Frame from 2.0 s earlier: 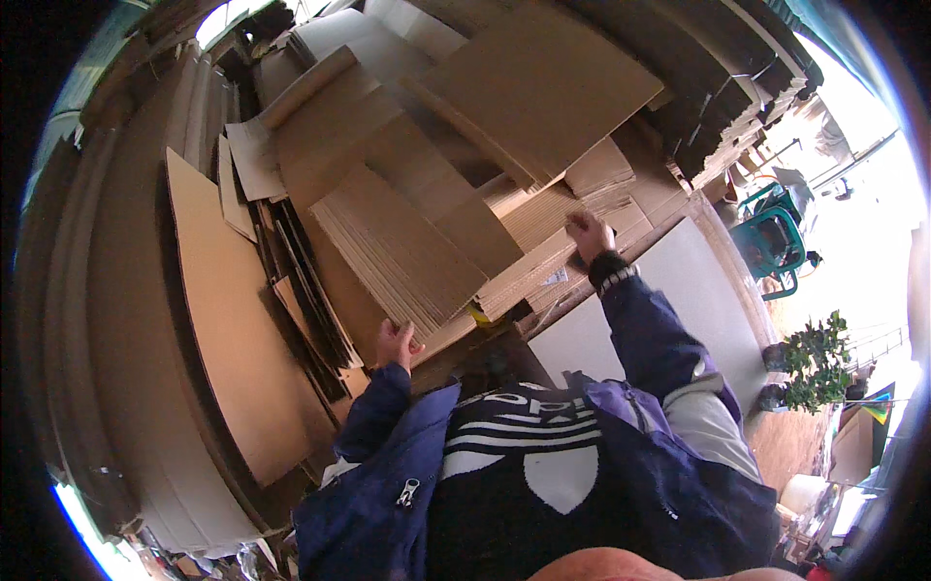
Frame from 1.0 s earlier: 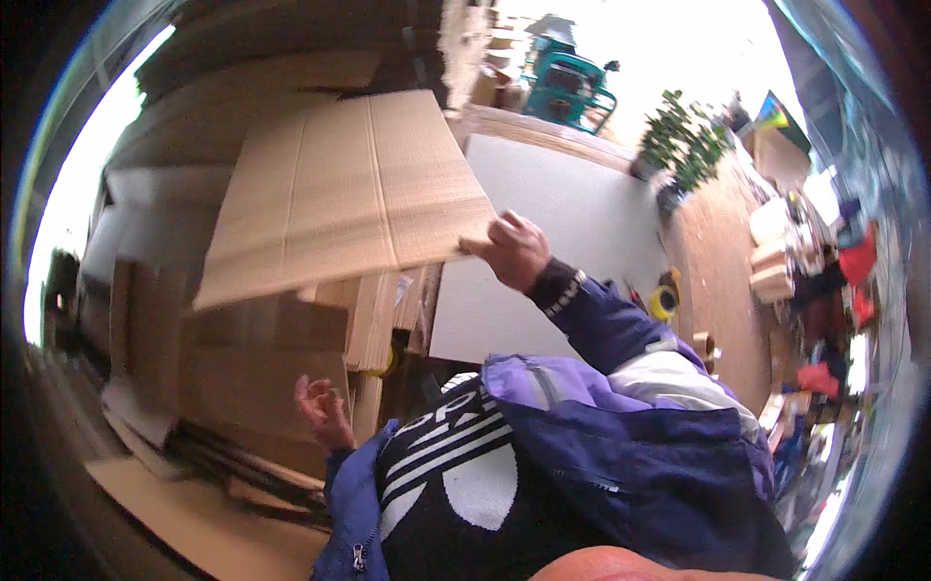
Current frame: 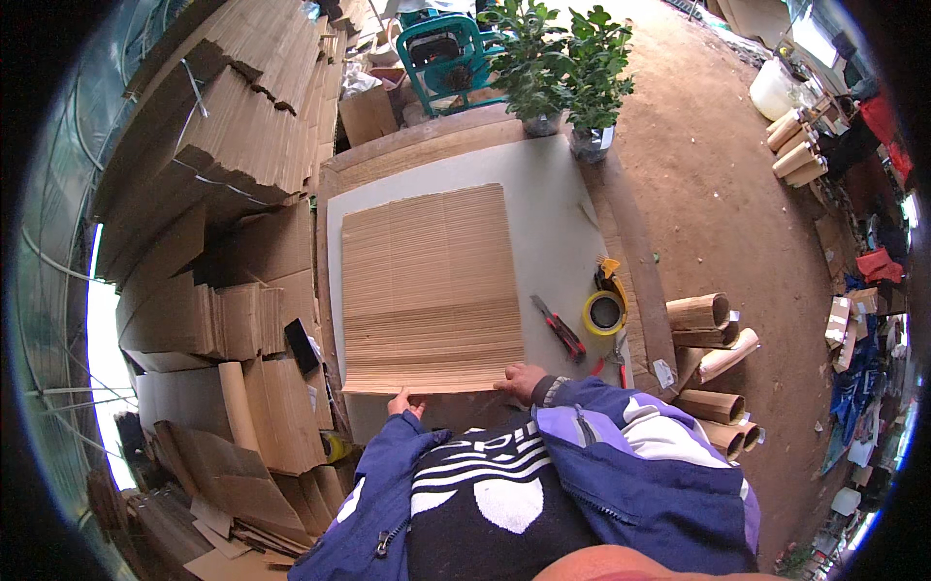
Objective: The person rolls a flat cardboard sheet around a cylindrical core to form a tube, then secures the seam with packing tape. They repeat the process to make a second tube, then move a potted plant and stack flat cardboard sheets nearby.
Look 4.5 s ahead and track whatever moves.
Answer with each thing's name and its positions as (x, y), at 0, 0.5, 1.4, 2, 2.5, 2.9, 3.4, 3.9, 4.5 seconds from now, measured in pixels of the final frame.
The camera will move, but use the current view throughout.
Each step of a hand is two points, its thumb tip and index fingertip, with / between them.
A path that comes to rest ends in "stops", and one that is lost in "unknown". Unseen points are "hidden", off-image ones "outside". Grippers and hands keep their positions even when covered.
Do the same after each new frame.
scored flat cardboard sheet: (431, 290) (426, 283) (432, 257) (430, 258) (426, 262) (417, 297) (425, 300) (435, 314) (423, 308)
leafy potted plant: (532, 73) (532, 73) (532, 73) (514, 90) (513, 115) (476, 223) (366, 355) (383, 363) (385, 379)
left hand: (402, 384)/(402, 385) (432, 319)/(416, 298) (443, 296)/(423, 277) (443, 295)/(424, 276) (444, 289)/(426, 269) (453, 287)/(437, 270) (497, 393)/(495, 382) (485, 389)/(499, 394) (509, 384)/(512, 380)
right hand: (510, 391)/(496, 388) (509, 301)/(507, 289) (552, 120)/(568, 107) (545, 119)/(546, 111) (548, 129)/(552, 115) (568, 256)/(569, 236) (507, 353)/(485, 314) (516, 349)/(492, 295) (537, 366)/(510, 319)

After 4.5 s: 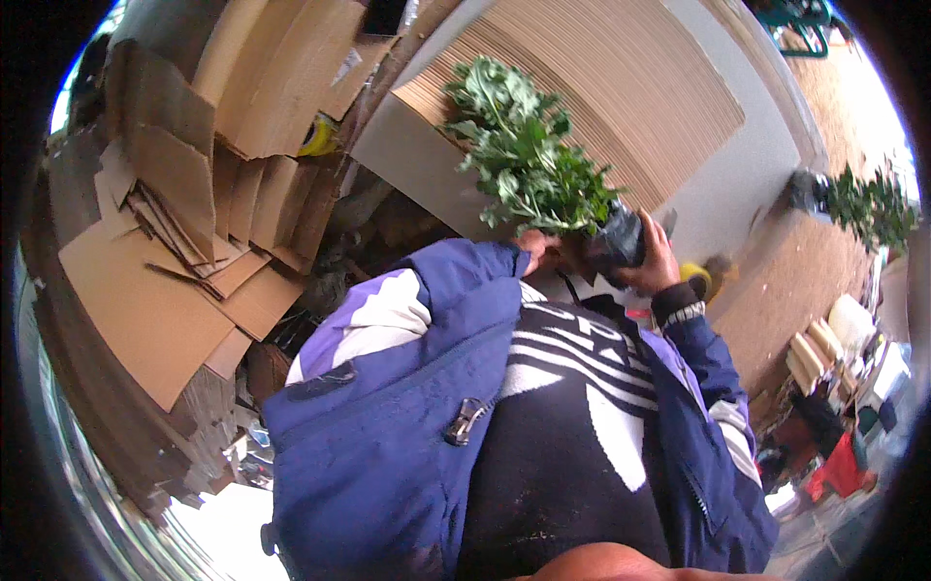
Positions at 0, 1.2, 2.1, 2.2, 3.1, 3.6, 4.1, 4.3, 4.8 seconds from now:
scored flat cardboard sheet: (596, 109) (608, 130) (599, 102) (576, 91) (548, 76) (271, 80) (70, 265) (60, 304) (95, 450)
leafy potted plant: (541, 167) (564, 183) (594, 164) (614, 156) (751, 210) (707, 380) stops
left hand: (562, 240)/(565, 237) (548, 233)/(560, 233) (547, 222)/(554, 217) (533, 214)/(539, 211) (476, 176)/(474, 162) (277, 225)/(278, 198) (194, 339)/(188, 329) (180, 386)/(167, 372) (169, 461)/(155, 452)
right hand: (617, 270)/(642, 208) (620, 231)/(626, 226) (631, 241)/(632, 232) (642, 241)/(637, 234) (722, 208)/(716, 200) (570, 203)/(565, 202) (288, 213)/(276, 192) (210, 227)/(204, 209) (111, 382)/(101, 372)

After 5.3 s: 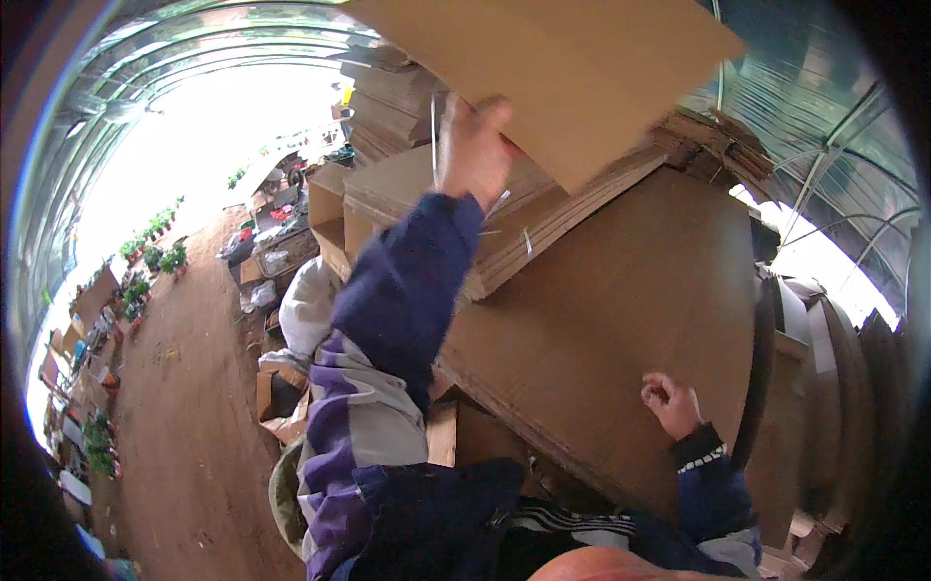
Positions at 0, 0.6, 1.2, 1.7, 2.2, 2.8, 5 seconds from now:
scored flat cardboard sheet: (560, 65) (386, 24) (405, 74) (453, 95) (721, 385) (815, 495) (830, 441)
left hand: (506, 106)/(500, 82) (435, 33)/(414, 26) (405, 90)/(396, 71) (385, 147)/(391, 123) (656, 305)/(676, 300) (781, 418)/(810, 391) (700, 546)/(722, 519)
right hand: (649, 393)/(650, 378) (651, 403)/(651, 397) (652, 403)/(652, 397) (639, 399)/(641, 393) (835, 389)/(814, 355) unknown

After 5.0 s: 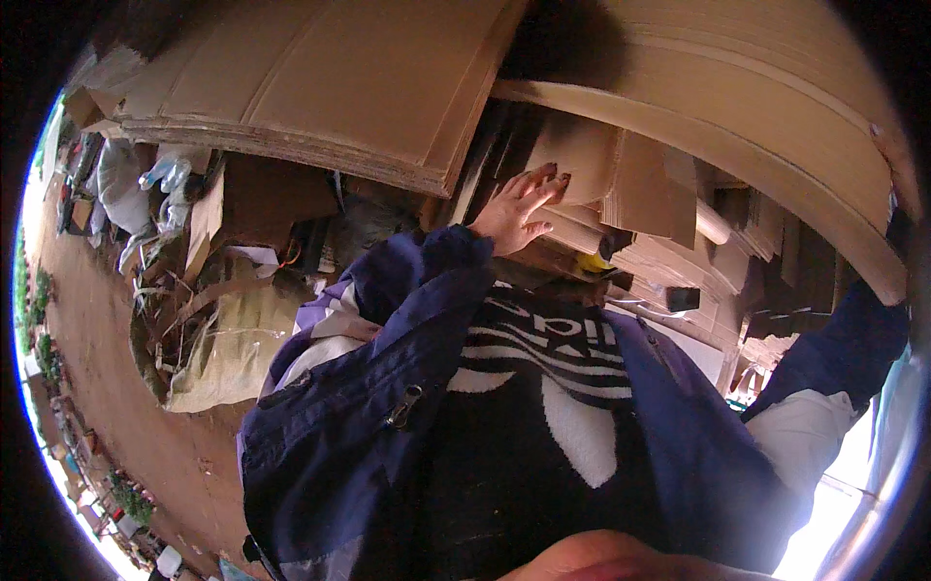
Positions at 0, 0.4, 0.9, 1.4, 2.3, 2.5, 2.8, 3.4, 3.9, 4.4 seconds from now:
scored flat cardboard sheet: (727, 102) (724, 64) (757, 116) (758, 161) (761, 98) (755, 91) (669, 52) (485, 127) (506, 104) outside
left hand: (549, 225)/(565, 181) (573, 165)/(535, 102) (630, 166)/(619, 113) (672, 167)/(683, 107) (689, 129)/(710, 77) (679, 124)/(689, 73) (600, 137)/(588, 87) (433, 218)/(422, 200) (430, 217)/(421, 203) (411, 219)/(405, 202)
right hand: (869, 121)/(857, 103) (870, 132)/(866, 100) (883, 198)/(878, 169) (843, 274)/(846, 252) (838, 256)/(826, 232) (885, 203)/(875, 154) (711, 31)/outside (575, 21)/(583, 12) (575, 33)/(580, 23) (530, 91)/(554, 53)

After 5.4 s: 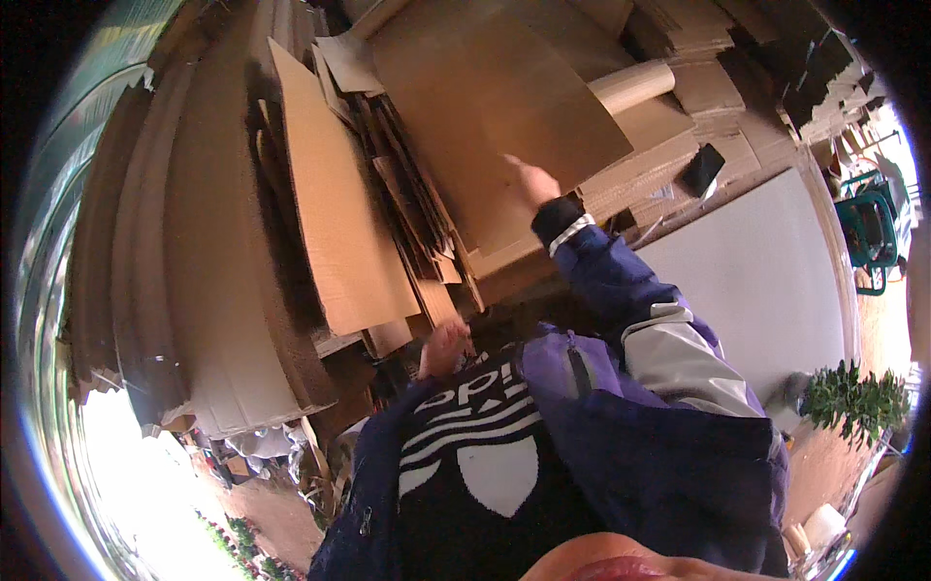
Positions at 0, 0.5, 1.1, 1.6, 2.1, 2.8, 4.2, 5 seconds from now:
bent cardboard sheet with folded flaps: (502, 109) (595, 96) (474, 89) (449, 62) (478, 77) (473, 87) stops
left hand: (462, 337)/(462, 327) (455, 236)/(467, 235) (416, 236)/(425, 228) (377, 211)/(386, 191) (414, 225)/(433, 212) (390, 383)/(397, 381) (146, 404)/(140, 400) (140, 390)/(137, 390)
right hand: (504, 182)/(507, 160) (637, 151)/(638, 131) (578, 118)/(597, 95) (560, 121)/(561, 86) (580, 163)/(578, 148) (643, 171)/(647, 151) (306, 323)/(290, 297) (304, 332)/(287, 308)

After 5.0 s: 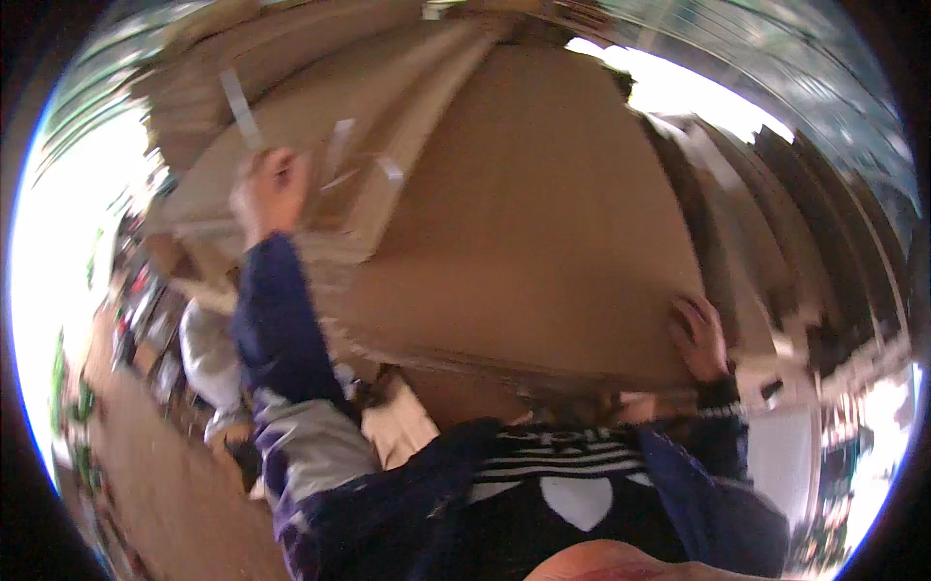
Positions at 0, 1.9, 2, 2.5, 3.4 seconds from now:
left hand: (295, 162)/(287, 157) (794, 410)/(795, 408) (795, 410)/(794, 408) (791, 458)/(791, 459) outside
right hand: (677, 329)/(681, 304) (682, 513)/(681, 503) (683, 513)/(683, 505) (697, 533)/(695, 532) outside

